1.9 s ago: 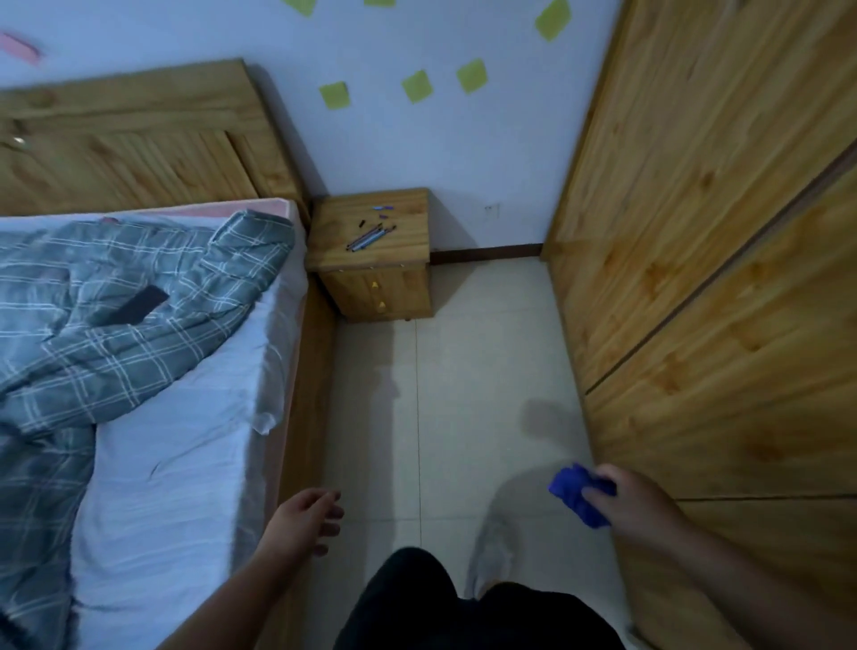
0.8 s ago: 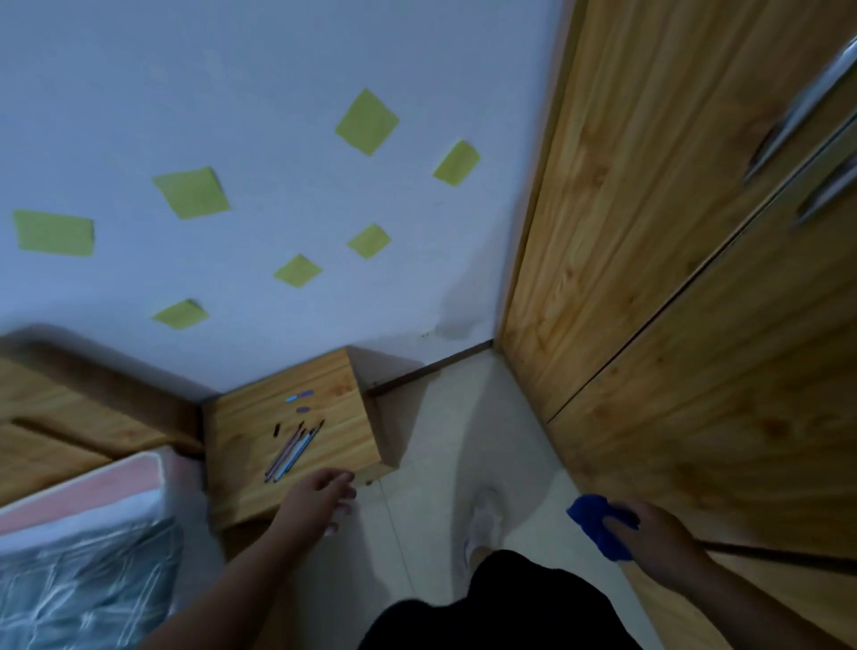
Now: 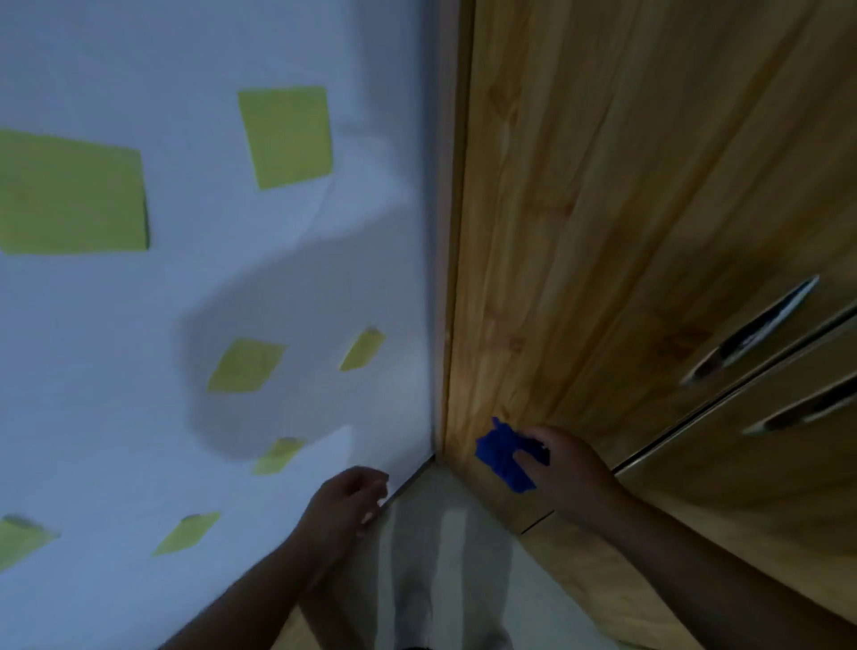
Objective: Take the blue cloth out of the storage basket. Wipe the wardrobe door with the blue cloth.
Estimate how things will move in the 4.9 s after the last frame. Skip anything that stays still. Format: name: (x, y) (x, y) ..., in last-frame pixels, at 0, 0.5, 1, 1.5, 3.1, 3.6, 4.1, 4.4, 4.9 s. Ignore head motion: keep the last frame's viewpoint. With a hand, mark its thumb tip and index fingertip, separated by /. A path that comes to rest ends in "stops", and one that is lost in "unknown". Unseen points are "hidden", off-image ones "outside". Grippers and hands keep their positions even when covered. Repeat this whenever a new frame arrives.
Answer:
blue cloth: (508, 454) (568, 114) hidden hidden outside hidden hidden outside hidden
left hand: (379, 487)/(387, 487) (516, 85)/(539, 80) outside outside outside outside outside outside unknown
right hand: (516, 449)/(509, 442) (584, 111)/(564, 69) unknown

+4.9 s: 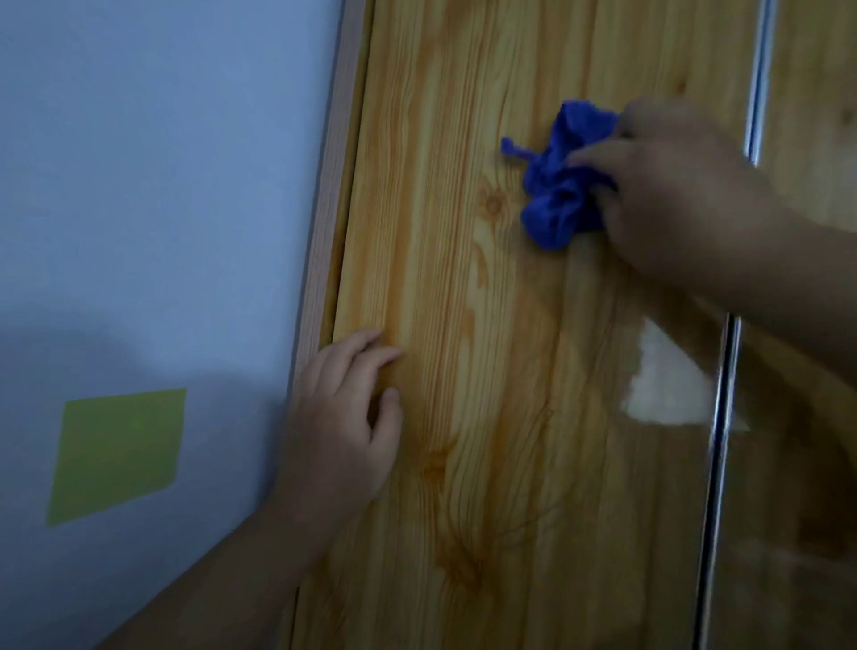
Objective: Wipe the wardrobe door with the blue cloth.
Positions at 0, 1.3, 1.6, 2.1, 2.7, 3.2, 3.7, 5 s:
blue cloth: (565, 174) (646, 178) (617, 305) (540, 634) (609, 276) outside (426, 469) outside
left hand: (390, 389)/(396, 353) (449, 367)/(454, 328) (448, 365)/(451, 327) (453, 369)/(453, 325) (451, 371)/(452, 324) (407, 409)/(414, 356) (331, 611)/(337, 557) outside/(388, 644)
right hand: (605, 176)/(591, 144) (689, 181)/(671, 153) (635, 326)/(636, 308) outside (635, 292)/(628, 278) outside (445, 475)/(444, 461) outside

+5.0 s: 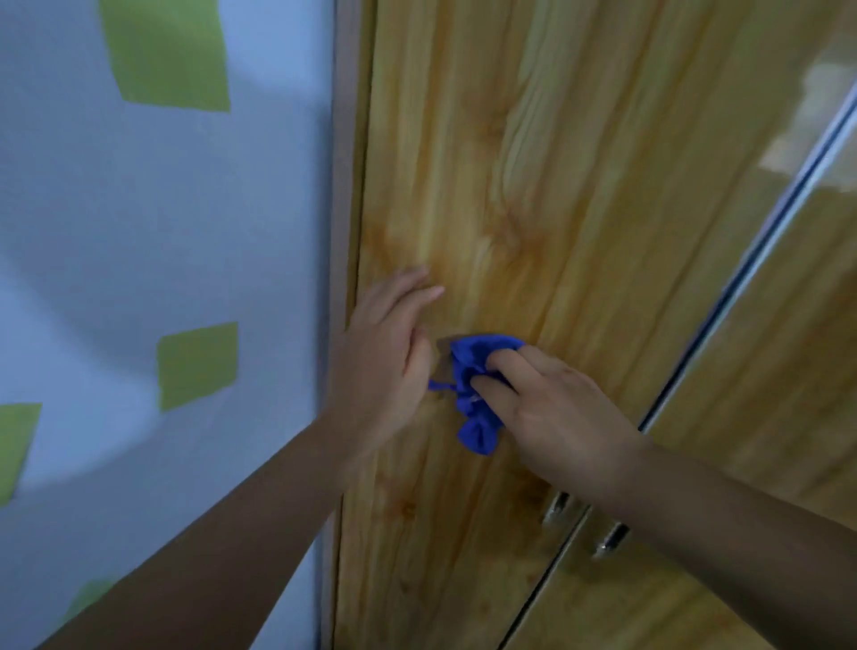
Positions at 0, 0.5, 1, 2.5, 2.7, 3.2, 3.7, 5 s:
blue cloth: (478, 389) outside hidden hidden outside (796, 280) hidden outside
left hand: (413, 322)/(435, 291) outside outside outside outside outside outside outside
right hand: (508, 403)/(491, 388) outside unknown

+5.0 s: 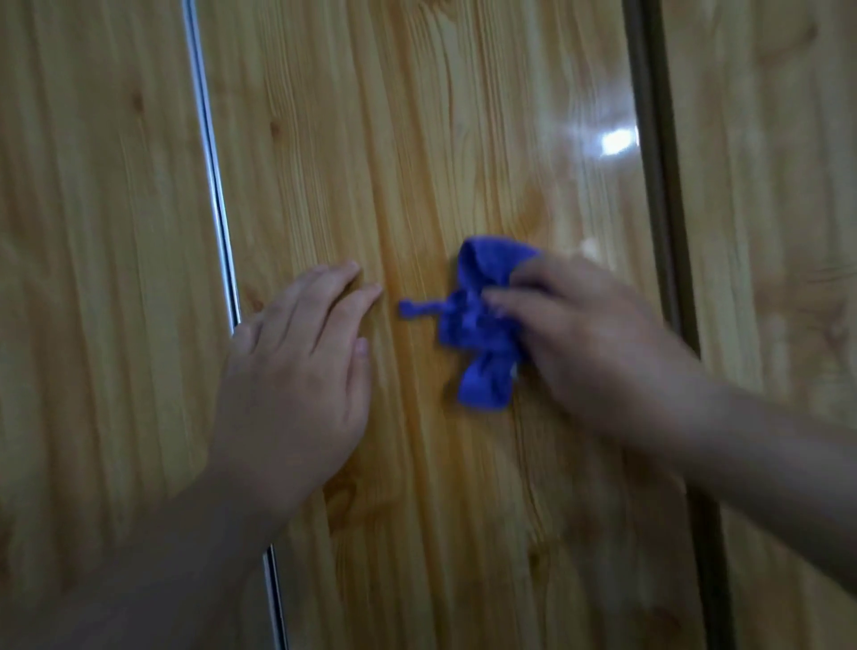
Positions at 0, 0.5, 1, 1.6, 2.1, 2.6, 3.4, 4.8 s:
blue cloth: (486, 318) (511, 312) (424, 645) (593, 255) outside (627, 268) (512, 643) (377, 616)
left hand: (355, 340)/(364, 287) (355, 338)/(364, 284) (356, 341)/(365, 287) (459, 371)/(475, 327) (456, 373)/(473, 327) (459, 373)/(474, 327) (460, 374)/(474, 323) outside/(309, 626)
right hand: (495, 332)/(482, 320) (542, 326)/(528, 296) outside (631, 267)/(614, 233) outside (674, 274)/(660, 246) outside/(517, 634) outside/(401, 614)

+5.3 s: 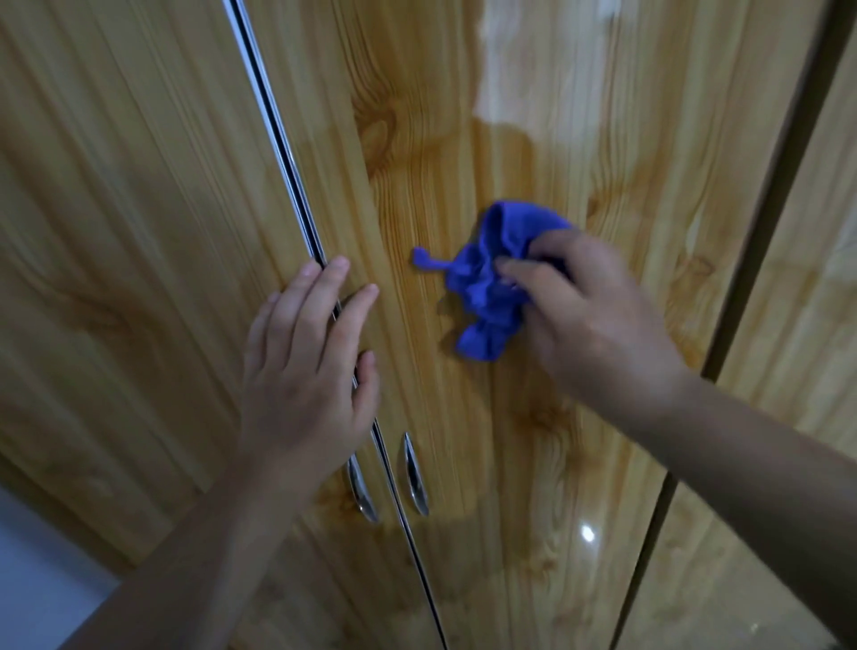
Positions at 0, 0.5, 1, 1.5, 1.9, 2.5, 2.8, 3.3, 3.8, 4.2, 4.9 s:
blue cloth: (495, 276) (466, 244) (643, 254) (762, 247) outside outside outside (834, 208) outside outside outside
right hand: (516, 286)/(509, 260) (479, 266)/(469, 240) (661, 260)/(651, 243) (797, 278)/(785, 221) outside outside outside outside/(832, 205) outside outside outside

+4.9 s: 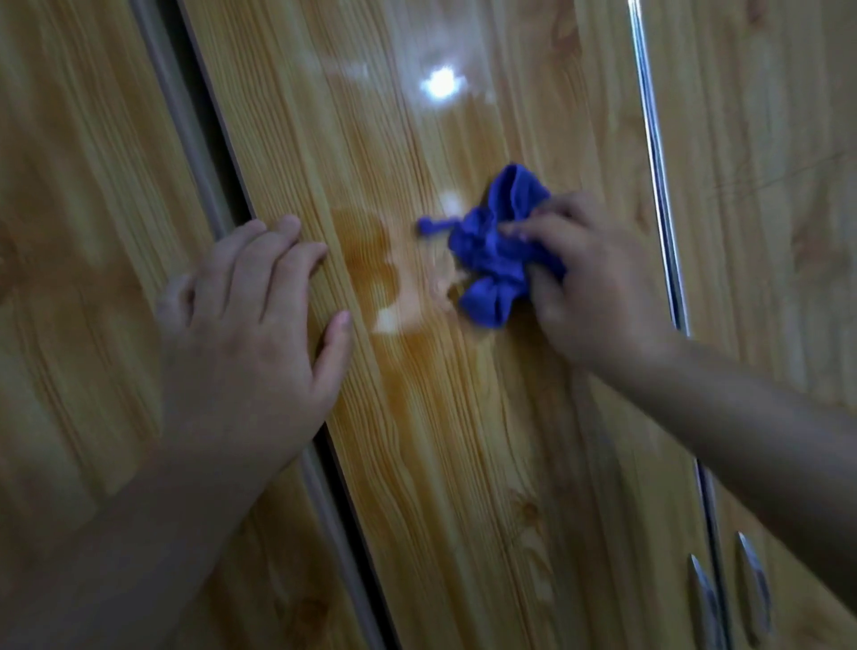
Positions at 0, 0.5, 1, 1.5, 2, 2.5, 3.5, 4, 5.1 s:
blue cloth: (498, 247) (523, 254) (569, 352) (584, 251) (533, 466) (602, 147) (531, 440) (568, 472) (651, 393)
left hand: (334, 308)/(298, 246) (334, 308)/(298, 249) (432, 319)/(419, 260) (484, 327)/(476, 257) (483, 323)/(474, 259) (484, 325)/(475, 258) (386, 491)/(399, 441) stops
right hand: (540, 266)/(513, 233) (556, 279)/(538, 251) (599, 374)/(581, 334) (611, 273)/(602, 239) (530, 482)/(525, 474) (653, 165)/(627, 148) (555, 470)/(549, 432) (602, 493)/(574, 460) (683, 428)/(662, 388)

